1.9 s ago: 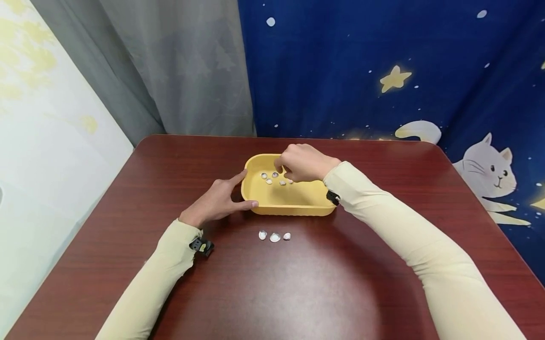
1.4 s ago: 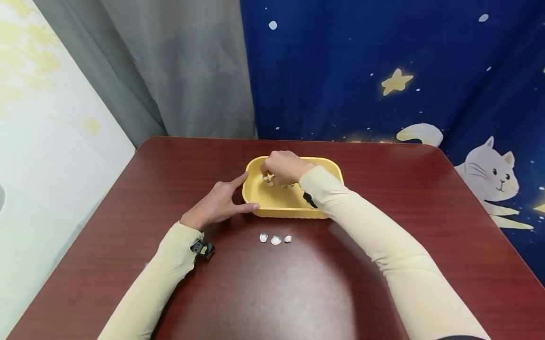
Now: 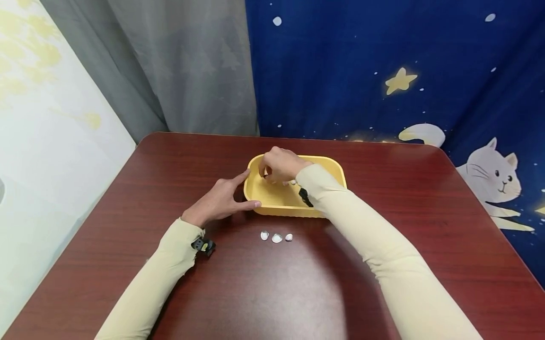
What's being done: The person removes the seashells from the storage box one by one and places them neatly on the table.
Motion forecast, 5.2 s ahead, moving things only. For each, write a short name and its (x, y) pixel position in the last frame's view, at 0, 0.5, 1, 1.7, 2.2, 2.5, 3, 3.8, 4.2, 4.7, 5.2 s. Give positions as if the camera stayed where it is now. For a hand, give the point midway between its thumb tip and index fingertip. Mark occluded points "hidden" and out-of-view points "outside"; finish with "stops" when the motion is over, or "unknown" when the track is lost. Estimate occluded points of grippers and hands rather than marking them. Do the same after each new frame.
small grey-white seashell: (267, 175) (272, 176) (285, 190) (296, 210) (299, 226) (300, 231) (301, 236) stops
right hand: (259, 178) (266, 179) (280, 194) (290, 213) (294, 230) (295, 235) (296, 239) (296, 240) (298, 239) (298, 239) (302, 233)

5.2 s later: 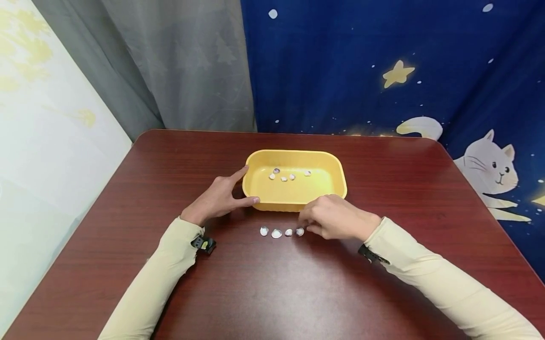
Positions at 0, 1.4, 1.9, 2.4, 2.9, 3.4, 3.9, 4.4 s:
small cream-white seashell: (272, 177) (272, 177) (272, 177) (272, 177) (272, 176) (272, 175) (275, 171) (280, 166)
right hand: (301, 229) (289, 165) (276, 166) (272, 176) (267, 176) (266, 175) (271, 172) (274, 168)

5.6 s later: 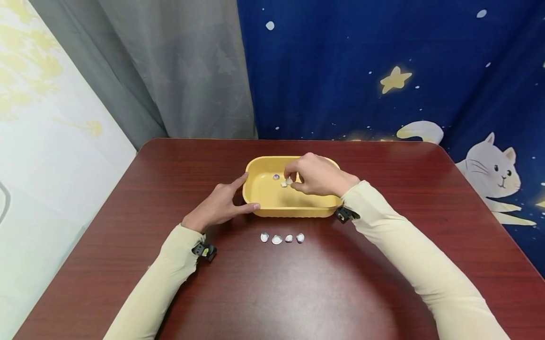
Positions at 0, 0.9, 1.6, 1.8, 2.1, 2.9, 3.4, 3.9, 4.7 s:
small cream-white seashell: (290, 180) (301, 198) (305, 210) (306, 213) (309, 223) (312, 236) stops
right hand: (285, 183) (299, 201) (301, 213) (303, 216) (307, 227) (311, 240) (310, 241) (311, 241) (308, 221)

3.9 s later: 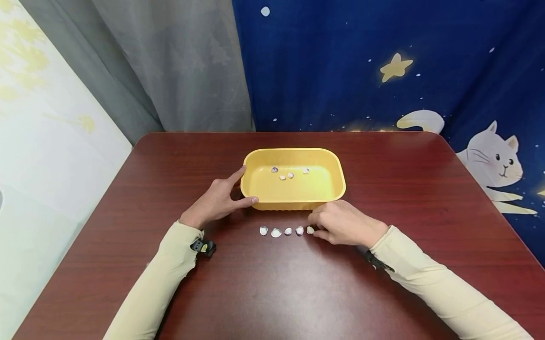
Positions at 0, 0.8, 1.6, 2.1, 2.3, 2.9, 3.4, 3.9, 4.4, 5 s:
right hand: (310, 234) (307, 214) (272, 175) (265, 167) (264, 169) (274, 173) (271, 172) (271, 174) stops

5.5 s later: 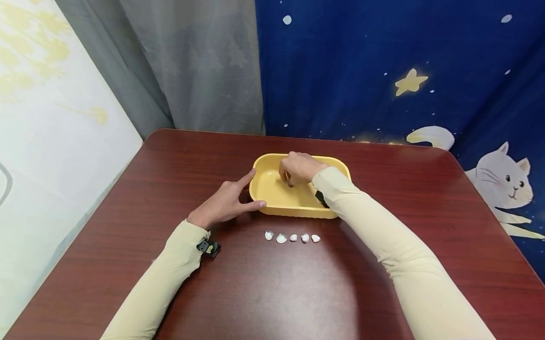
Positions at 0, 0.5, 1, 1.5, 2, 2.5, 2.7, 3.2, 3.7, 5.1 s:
small purple seashell: (289, 179) (288, 181) (290, 182) (290, 179) (293, 181) (291, 200) (288, 207) (279, 233) (270, 245) (268, 248)
right hand: (283, 183) (285, 186) (287, 186) (286, 183) (289, 184) (288, 203) (285, 211) (275, 236) (267, 247) (281, 213)

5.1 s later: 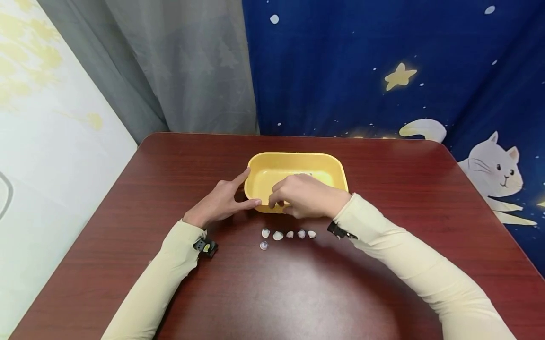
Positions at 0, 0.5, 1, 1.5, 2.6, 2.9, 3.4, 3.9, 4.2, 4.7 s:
small pinkish-white seashell: (294, 179) (294, 179) (294, 179) (294, 179) (294, 179) (292, 176) (291, 172) (292, 177) (293, 183) (296, 191)
right hand: (274, 210) (283, 181) (291, 167) (289, 175) (289, 180) (286, 177) (287, 173) (287, 180) (289, 186) (290, 193)

